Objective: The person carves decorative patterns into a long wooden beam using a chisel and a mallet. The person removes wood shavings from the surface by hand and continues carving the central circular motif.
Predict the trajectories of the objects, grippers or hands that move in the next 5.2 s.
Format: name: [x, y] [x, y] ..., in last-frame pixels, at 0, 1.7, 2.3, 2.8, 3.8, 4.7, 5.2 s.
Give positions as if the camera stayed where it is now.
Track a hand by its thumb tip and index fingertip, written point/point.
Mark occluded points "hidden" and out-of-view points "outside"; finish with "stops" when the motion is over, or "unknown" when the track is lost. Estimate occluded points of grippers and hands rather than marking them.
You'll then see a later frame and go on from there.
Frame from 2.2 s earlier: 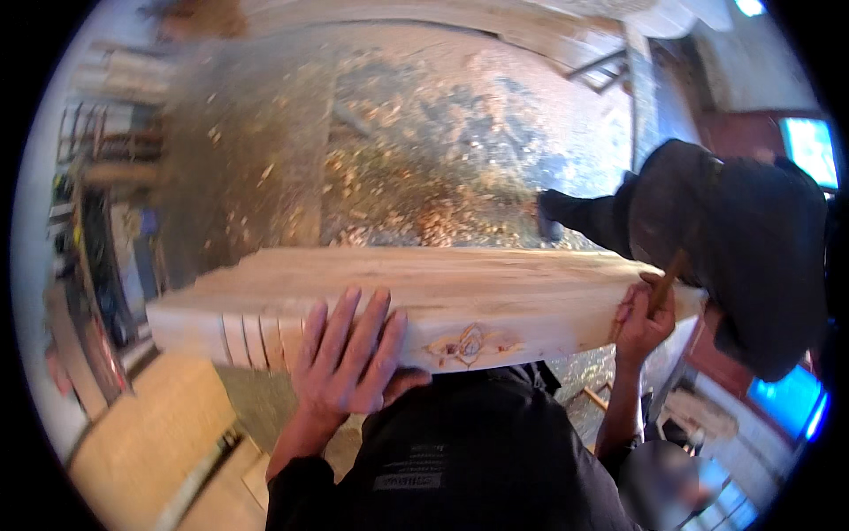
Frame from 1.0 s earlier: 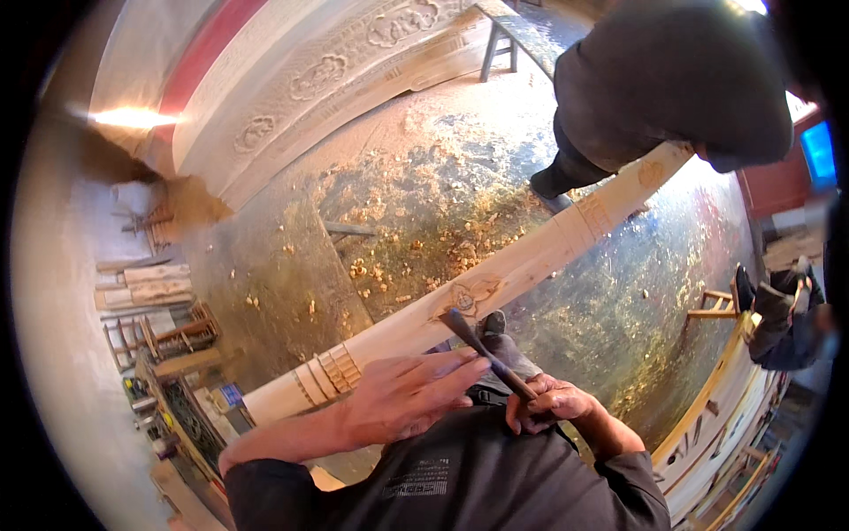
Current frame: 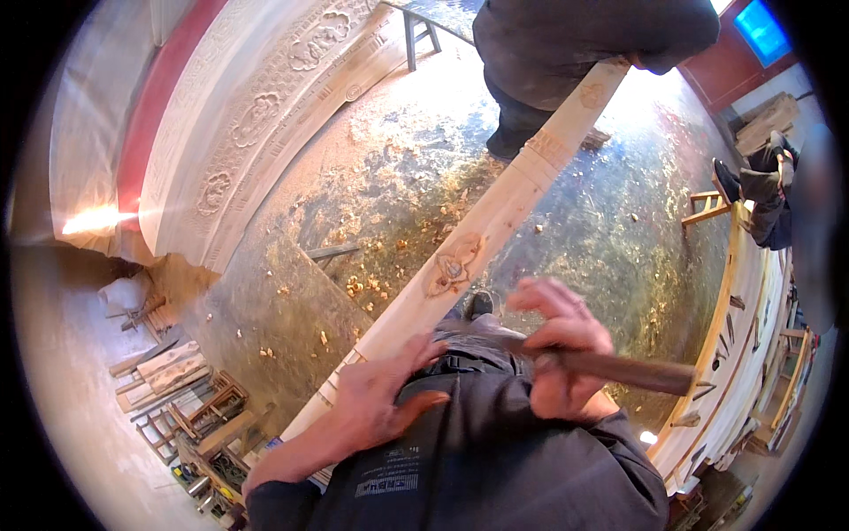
chisel with wooden handle: [564, 357] [367, 368] stops
left hand: [436, 392]/[427, 331] [238, 404]/[322, 376] [236, 404]/[318, 377] [235, 406]/[314, 378] [235, 411]/[317, 373] [229, 400]/[310, 374] [239, 388]/[309, 381]
right hand: [512, 345]/[518, 317] [347, 402]/[347, 387] stops

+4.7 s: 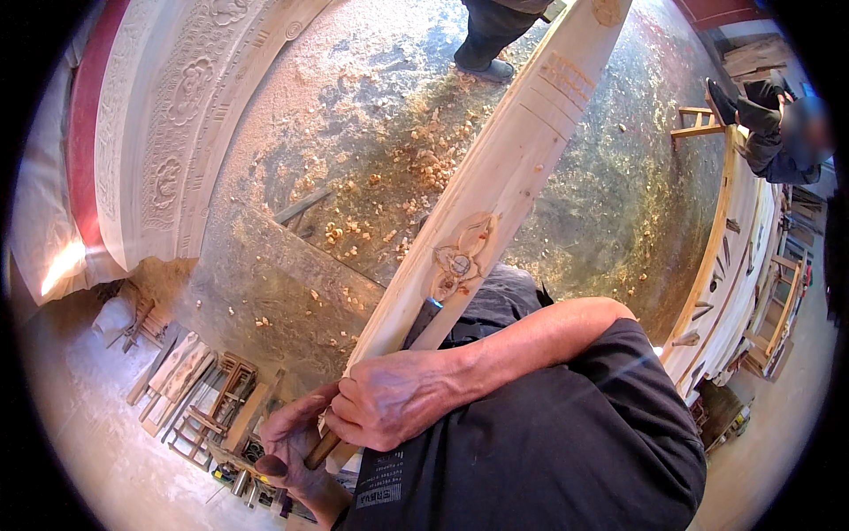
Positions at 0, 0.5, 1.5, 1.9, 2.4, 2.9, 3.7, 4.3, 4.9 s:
chisel with wooden handle: [374, 382] [375, 378] [379, 377] [380, 375] [380, 375] [384, 370] [387, 382] [390, 378] [391, 371]
left hand: [245, 472]/[312, 403] [247, 448]/[312, 402] [238, 443]/[310, 398] [230, 475]/[301, 409] [238, 487]/[303, 409] [255, 486]/[320, 411] [271, 490]/[335, 411] [272, 481]/[339, 409] [310, 488]/[342, 401]
right hand: [362, 423]/[348, 409] [360, 425]/[353, 411] [365, 421]/[354, 407] [366, 420]/[357, 403] [369, 418]/[361, 400] [375, 418]/[362, 403] [373, 424]/[355, 408] [378, 424]/[372, 410] [382, 422]/[379, 407]

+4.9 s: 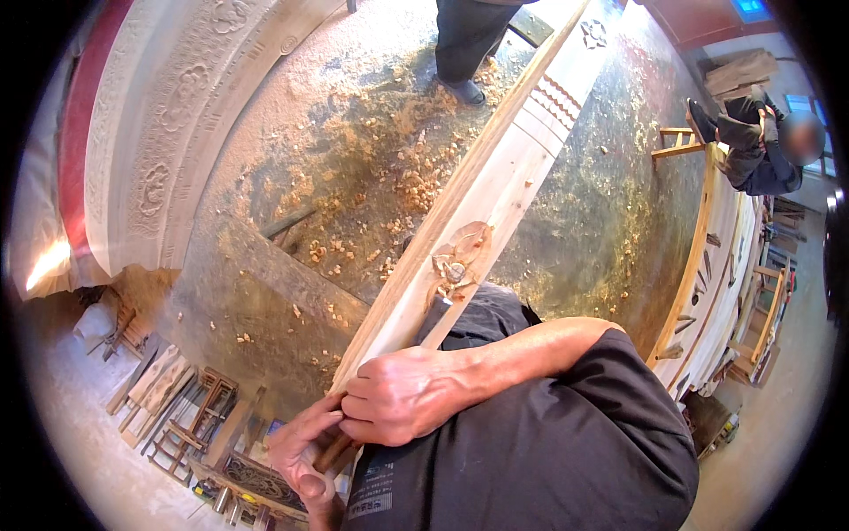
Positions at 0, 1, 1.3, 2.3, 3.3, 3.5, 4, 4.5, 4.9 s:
chisel with wooden handle: [385, 380] [391, 401] [389, 389] [378, 387] [386, 380] stops
left hand: [306, 495]/[335, 410] [297, 501]/[329, 411] [306, 506]/[333, 412] [262, 480]/[327, 419] [268, 435]/[329, 417] [252, 449]/[321, 413] [249, 495]/[313, 420] [254, 493]/[317, 420] [259, 503]/[317, 415]

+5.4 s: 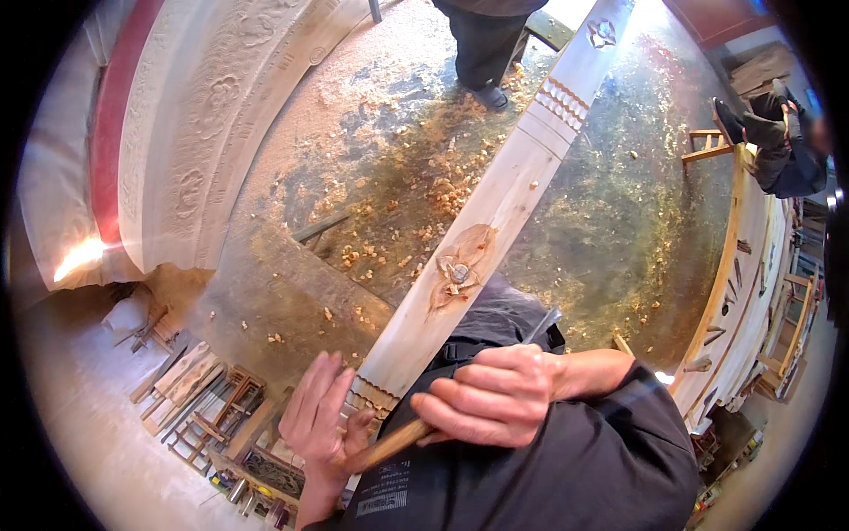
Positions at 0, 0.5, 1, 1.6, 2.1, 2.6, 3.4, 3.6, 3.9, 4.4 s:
chisel with wooden handle: [458, 401] [478, 400] [444, 397] [384, 383] [383, 381] [383, 380] [382, 383] [384, 383] [383, 380] [377, 370]
left hand: [379, 407]/[347, 369] [457, 360]/[447, 285] [353, 382]/[371, 340] [290, 475]/[337, 391] [288, 471]/[333, 390] [280, 465]/[334, 391] [282, 466]/[332, 393] [282, 467]/[334, 396] [284, 458]/[327, 391] [275, 431]/[326, 376]
right hand: [426, 427]/[425, 396] [443, 413]/[447, 385] [403, 409]/[405, 380] [364, 428]/[361, 415] [362, 427]/[364, 415] [362, 426]/[361, 413] [362, 429]/[358, 416] [363, 431]/[357, 418] [360, 426]/[361, 416] [352, 418]/[351, 406]

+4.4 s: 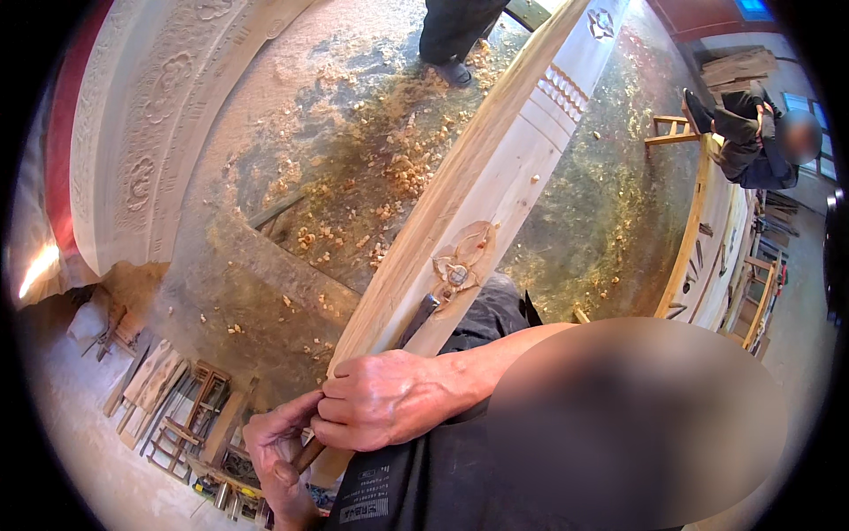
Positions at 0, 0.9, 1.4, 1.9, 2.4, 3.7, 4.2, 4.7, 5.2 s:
chisel with wooden handle: [367, 380] [365, 371] [363, 387] [369, 389] [372, 390] [386, 387] [391, 383] [385, 393] [382, 393]
left hand: [281, 474]/[311, 391] [219, 483]/[283, 383] [229, 518]/[281, 413] [279, 517]/[320, 409] [287, 510]/[320, 407] [268, 473]/[333, 412] [287, 477]/[339, 415] [275, 505]/[336, 425] [269, 509]/[336, 430]
right hand: [348, 433]/[346, 422] [340, 425]/[338, 410] [344, 439]/[329, 424] [355, 437]/[338, 422] [358, 437]/[343, 421] [376, 440]/[369, 424] [380, 439]/[369, 423] [367, 443]/[351, 426] [364, 448]/[351, 429]

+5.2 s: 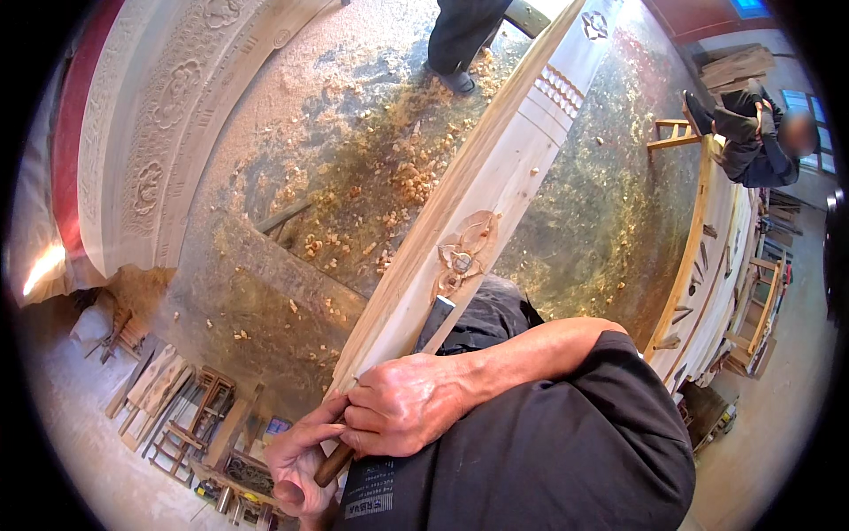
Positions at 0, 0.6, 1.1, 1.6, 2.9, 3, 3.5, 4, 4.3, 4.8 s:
left hand: [268, 498]/[341, 422] [271, 471]/[335, 409] [258, 448]/[329, 411] [230, 476]/[308, 399] [285, 500]/[336, 411] [283, 497]/[336, 407] [272, 513]/[341, 423] [282, 494]/[335, 413] [289, 482]/[333, 404] [315, 471]/[337, 404]
right hand: [369, 443]/[355, 422] [379, 435]/[368, 418] [372, 435]/[364, 414] [373, 432]/[371, 415] [370, 432]/[368, 417] [372, 431]/[368, 416] [370, 447]/[368, 425] [368, 441]/[362, 420] [374, 432]/[366, 416] [378, 430]/[368, 411]

